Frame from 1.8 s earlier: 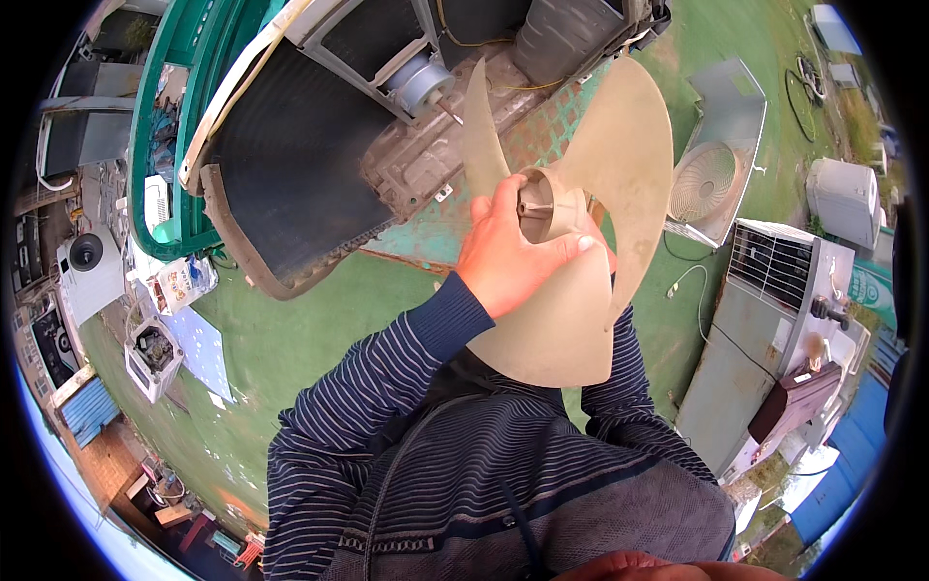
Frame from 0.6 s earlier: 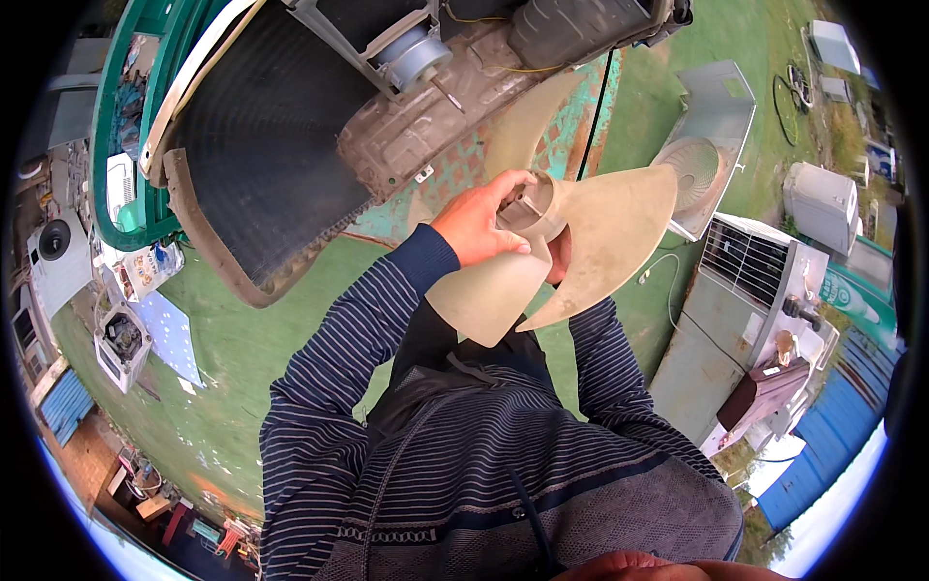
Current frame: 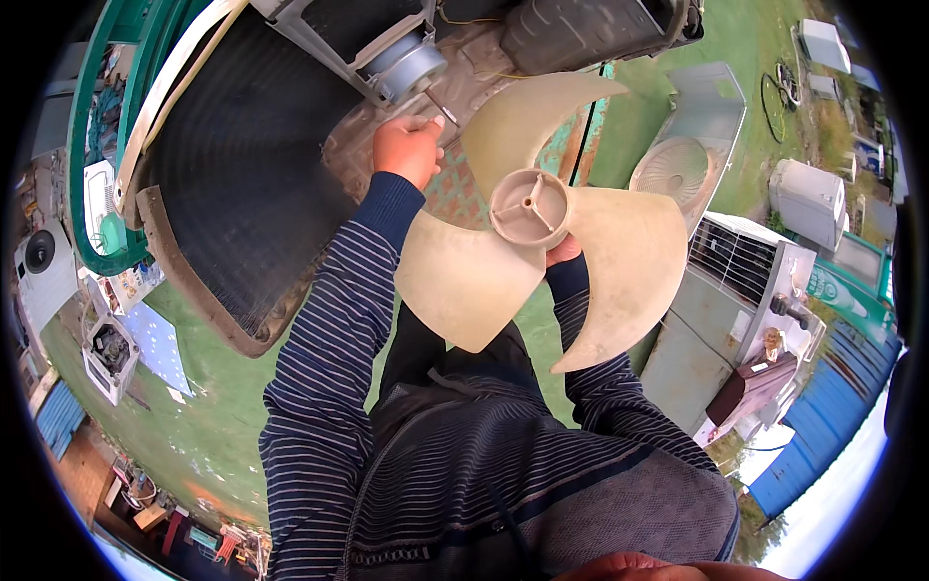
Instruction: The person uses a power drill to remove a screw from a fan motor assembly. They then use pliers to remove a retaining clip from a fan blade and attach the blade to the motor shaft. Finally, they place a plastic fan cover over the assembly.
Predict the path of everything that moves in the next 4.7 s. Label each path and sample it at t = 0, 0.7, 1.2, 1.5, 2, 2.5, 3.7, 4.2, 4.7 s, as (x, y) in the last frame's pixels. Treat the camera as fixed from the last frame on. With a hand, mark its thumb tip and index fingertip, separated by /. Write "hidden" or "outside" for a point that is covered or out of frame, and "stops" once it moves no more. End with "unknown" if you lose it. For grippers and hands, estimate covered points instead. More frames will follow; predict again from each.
beige three-blade plastic fan: hidden hidden (489, 159) (483, 149) (475, 141) (467, 134) (465, 119) stops
left hand: (440, 120)/(436, 125) (458, 114)/(453, 118) (458, 117)/(453, 121) (461, 117)/(456, 124) (448, 128)/(432, 139) (125, 41)/(134, 18) (158, 58)/(168, 76) (123, 81)/(130, 40) (420, 304)/(451, 312)

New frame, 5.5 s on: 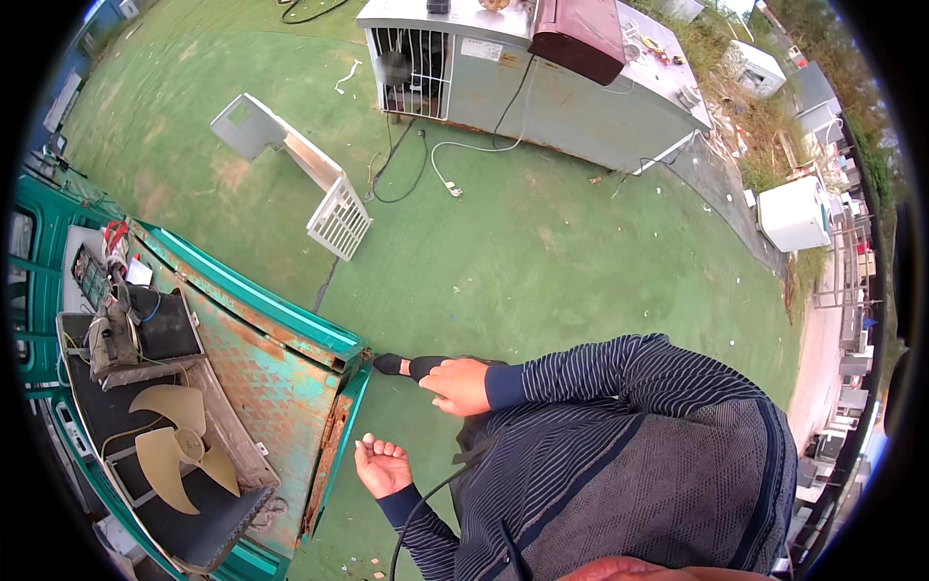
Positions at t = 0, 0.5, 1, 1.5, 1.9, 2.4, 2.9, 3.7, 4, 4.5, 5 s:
beige three-blade plastic fan: (186, 444) (186, 444) (186, 444) (186, 444) (186, 444) (186, 444) (183, 440) (197, 438) (208, 433) (201, 444) (208, 428)
left hand: (354, 442)/(368, 442) (409, 409)/(423, 407) (498, 337)/(512, 327) (496, 354)/(507, 342) (435, 420)/(447, 407) (344, 525)/(350, 512) outside (163, 532)/(156, 527) stops
right hand: (440, 404)/(431, 388) (528, 345)/(522, 329) (570, 234)/(561, 224) (537, 251)/(528, 243) (491, 297)/(483, 286) (336, 400)/(325, 374) (209, 453)/(207, 410) (206, 447)/(203, 413) (217, 437)/(211, 407) (202, 444)/(193, 410) (211, 439)/(212, 421)

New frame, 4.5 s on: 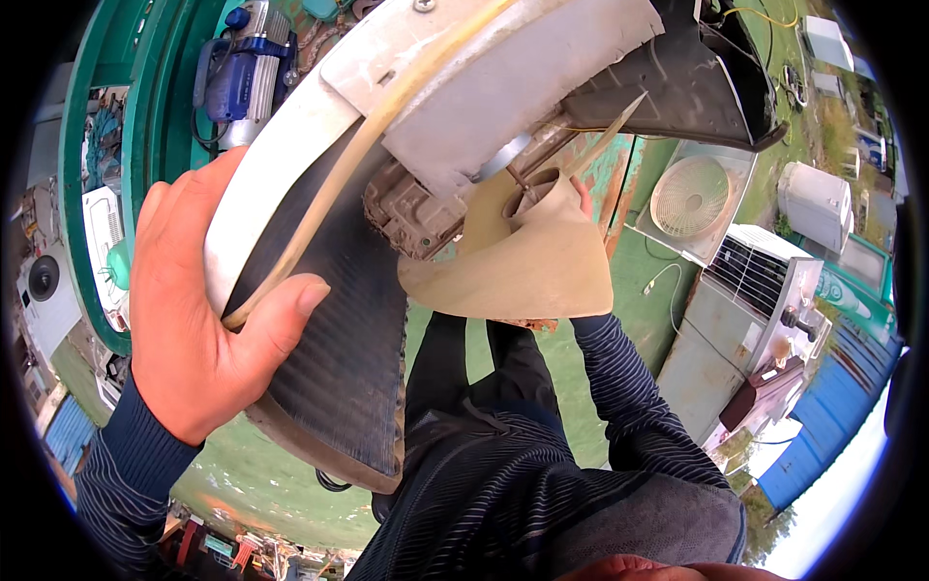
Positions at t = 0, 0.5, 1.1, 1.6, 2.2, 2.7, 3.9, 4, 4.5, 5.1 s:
beige three-blade plastic fan: (540, 218) (545, 206) (535, 180) (539, 167) (570, 237) (570, 237) (570, 237) (570, 237) (570, 237) (553, 225)
adjustable wrench: hidden (295, 53) (295, 53) (295, 53) (295, 53) (361, 1) hidden hidden (589, 399) (518, 277)
left hand: (317, 287)/(239, 149) (318, 263)/(255, 146) (184, 383)/(193, 357) (308, 377)/(322, 370) (321, 98)/(313, 84) (384, 27)/(395, 5) unknown
right hand: (539, 220)/(573, 175) (535, 218)/(537, 189) (549, 197)/(555, 176) (547, 194)/(556, 169) (518, 445)/(542, 401) (201, 404)/(242, 361) outside unknown

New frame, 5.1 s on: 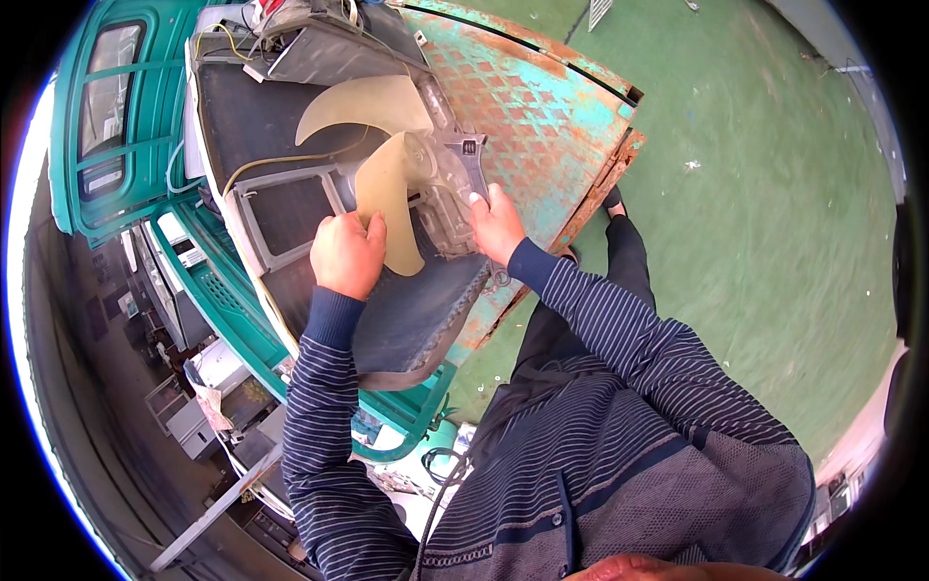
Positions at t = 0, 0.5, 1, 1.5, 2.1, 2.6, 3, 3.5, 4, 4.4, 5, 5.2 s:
adjustable wrench: (475, 182) (481, 168) (467, 178) (462, 182) (460, 190) (476, 183) (460, 193) (458, 179) (500, 164) (498, 166) (516, 177) (519, 180)
left hand: (378, 217)/(361, 237) (373, 209)/(359, 228) (365, 219)/(351, 247) (363, 228)/(350, 255) (366, 228)/(354, 254) (366, 229)/(353, 257) (368, 231)/(353, 263) (367, 234)/(352, 267) (290, 316)/(306, 327) (280, 355)/(277, 343) (301, 332)/(295, 325) (301, 331)/(300, 324)
right hand: (466, 201)/(473, 209) (466, 188)/(474, 196) (457, 211)/(468, 215) (462, 208)/(474, 215) (463, 205)/(473, 215) (462, 203)/(472, 215) (462, 202)/(471, 215) (460, 190)/(469, 200) (492, 173)/(497, 189) (486, 175)/(492, 192) (489, 180)/(497, 200) (494, 176)/(500, 197)

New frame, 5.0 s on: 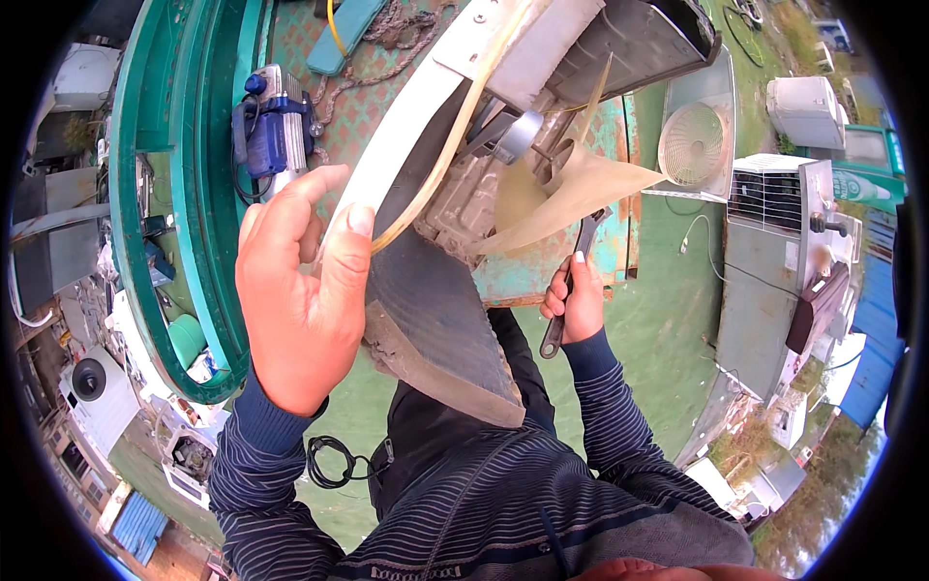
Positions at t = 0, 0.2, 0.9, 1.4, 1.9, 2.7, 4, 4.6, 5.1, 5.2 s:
adjustable wrench: (576, 261) (572, 263) (589, 256) (588, 233) (589, 247) stops
left hand: (368, 211)/(339, 176) (378, 214)/(352, 185) (340, 188)/(339, 199) (301, 187)/(304, 217) (292, 179)/(282, 226) (310, 166)/(298, 191) (399, 325)/(401, 302) (556, 392)/(559, 376) (651, 397)/(647, 390) (668, 384)/(665, 380)
right hand: (582, 254)/(568, 269) (586, 255)/(571, 269) (582, 272)/(590, 266) (584, 236)/(605, 217) (554, 220)/(544, 204) (588, 321)/(581, 317) (579, 366)/(575, 362) (555, 407)/(558, 392) (645, 404)/(637, 412) (656, 401)/(648, 408)

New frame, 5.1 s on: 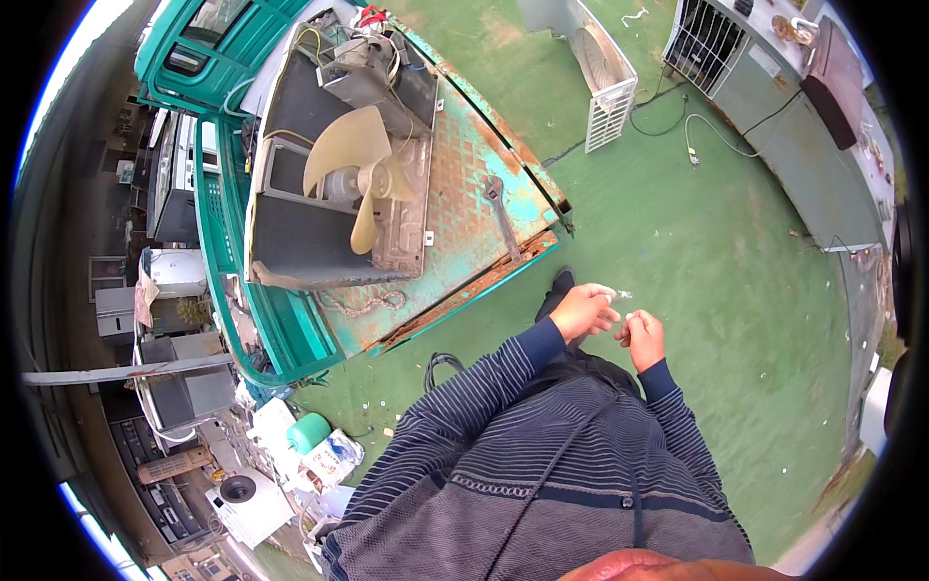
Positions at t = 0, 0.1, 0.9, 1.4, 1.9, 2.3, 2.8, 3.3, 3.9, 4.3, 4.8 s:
adjustable wrench: (501, 215) (501, 215) (501, 215) (501, 215) (501, 215) (501, 215) (502, 212) (502, 217) (693, 31) hidden hidden
left hand: (607, 297)/(612, 295) (614, 271)/(620, 272) (726, 87)/(727, 97) (665, 95)/(658, 105) (685, 184)/(675, 197) (639, 206)/(632, 216) (531, 238)/(513, 244) (518, 237)/(507, 247) (649, 81)/(651, 93) (623, 106)/(627, 117) (625, 82)/(628, 86)
right hand: (630, 314)/(625, 328) (650, 306)/(644, 319) (783, 233)/(780, 233) (852, 197)/(849, 202) (855, 177)/(856, 185) (838, 220)/(841, 226) (766, 119)/(767, 123) (726, 142)/(727, 146) (691, 38)/(690, 45) (738, 18)/(751, 22) (706, 14)/(714, 4)

